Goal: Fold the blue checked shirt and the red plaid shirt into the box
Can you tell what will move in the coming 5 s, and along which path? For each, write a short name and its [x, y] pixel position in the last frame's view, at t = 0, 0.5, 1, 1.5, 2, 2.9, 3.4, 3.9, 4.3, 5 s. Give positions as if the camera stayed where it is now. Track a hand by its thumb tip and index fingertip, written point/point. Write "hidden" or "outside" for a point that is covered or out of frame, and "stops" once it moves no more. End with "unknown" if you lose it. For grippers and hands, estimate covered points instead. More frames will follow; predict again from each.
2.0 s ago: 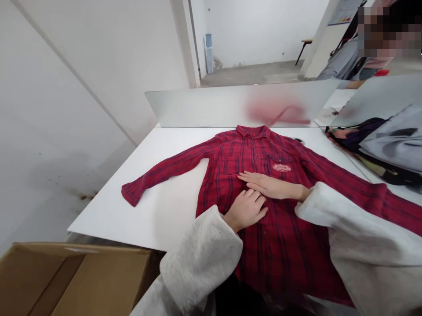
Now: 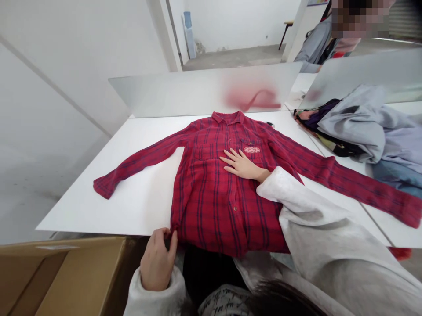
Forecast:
red plaid shirt: [228, 180] [229, 181] [228, 182] [228, 182] [226, 179] [233, 169] [226, 170] [230, 174] [226, 176] [225, 175]
left hand: [174, 231]/[168, 233] [176, 239]/[166, 237] [144, 248]/[140, 238] [152, 253]/[157, 233] [106, 191]/[109, 184] [96, 180]/[88, 181] [162, 137]/[161, 125] [206, 155]/[208, 159] [206, 154]/[210, 153] [207, 156]/[204, 154]
right hand: [225, 169]/[220, 158] [225, 169]/[220, 159] [226, 168]/[221, 158] [226, 173]/[220, 162] [195, 155]/[195, 153] [181, 152]/[182, 143] [194, 129]/[183, 134] [188, 130]/[184, 138] [211, 147]/[204, 143] [214, 133]/[207, 133]

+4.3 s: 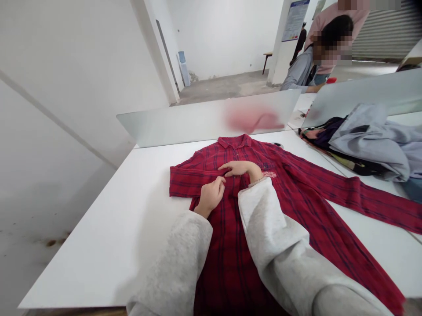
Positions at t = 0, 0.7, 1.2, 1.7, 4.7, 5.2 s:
red plaid shirt: [241, 202] [240, 202] [241, 207] [242, 211] [248, 215] [249, 215]
left hand: [222, 184]/[225, 182] [221, 186]/[217, 183] [196, 175]/[196, 167] [196, 175]/[198, 172] unknown
right hand: [226, 176]/[216, 170] [229, 162]/[222, 162] [253, 160]/[249, 165] [250, 153]/[255, 161] [297, 166]/[290, 161] [302, 170]/[300, 159]

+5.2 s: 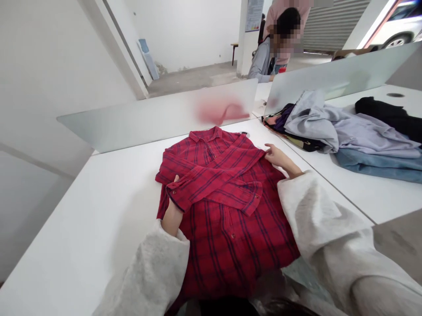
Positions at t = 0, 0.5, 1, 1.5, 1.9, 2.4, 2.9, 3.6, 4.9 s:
right hand: [265, 154]/[263, 145] [240, 142]/[237, 138] [244, 138]/[245, 133] [238, 139]/[238, 130] [244, 137]/[249, 132] [218, 158]/[214, 149] [240, 151]/[237, 143] [265, 148]/[265, 143] unknown

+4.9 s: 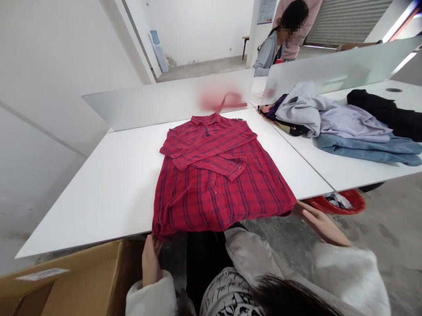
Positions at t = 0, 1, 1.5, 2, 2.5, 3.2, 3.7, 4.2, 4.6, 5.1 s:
red plaid shirt: [214, 174] [217, 192] [218, 215] [211, 160] [209, 158] [208, 159] [207, 160] [205, 159] stops
left hand: [151, 234]/[157, 231] [165, 240]/[165, 234] unknown

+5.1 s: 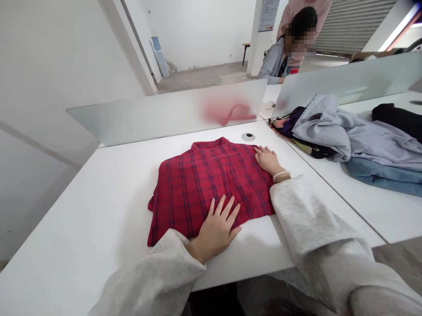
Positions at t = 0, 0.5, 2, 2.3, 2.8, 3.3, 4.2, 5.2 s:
left hand: [241, 226]/[241, 203] [236, 222]/[239, 204] [155, 239]/[152, 236] [136, 241]/[137, 239] [139, 239]/[134, 236] [229, 218]/[226, 203] [204, 174]/[202, 164] [170, 169]/[162, 164]
right hand: [256, 154]/[254, 148] [246, 159]/[242, 148] [295, 199]/[298, 201] [303, 194]/[306, 198] [303, 199]/[305, 198] [248, 209]/[234, 199] [216, 172]/[208, 162] [251, 151]/[253, 146]

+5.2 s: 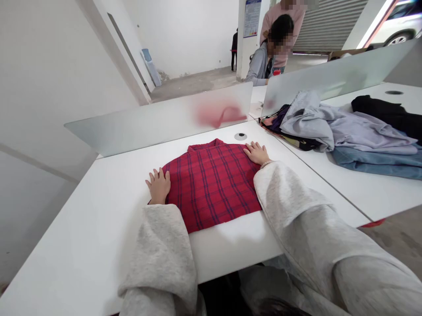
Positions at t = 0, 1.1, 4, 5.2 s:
red plaid shirt: [212, 183] [212, 183] [180, 201] [177, 199]
left hand: [167, 173]/[160, 169] [287, 192]/[277, 177] [134, 202]/[145, 195] [190, 221]/[185, 207]
right hand: [243, 149]/[246, 144] [273, 145]/[269, 143] [195, 192]/[191, 181] [204, 218]/[191, 211]

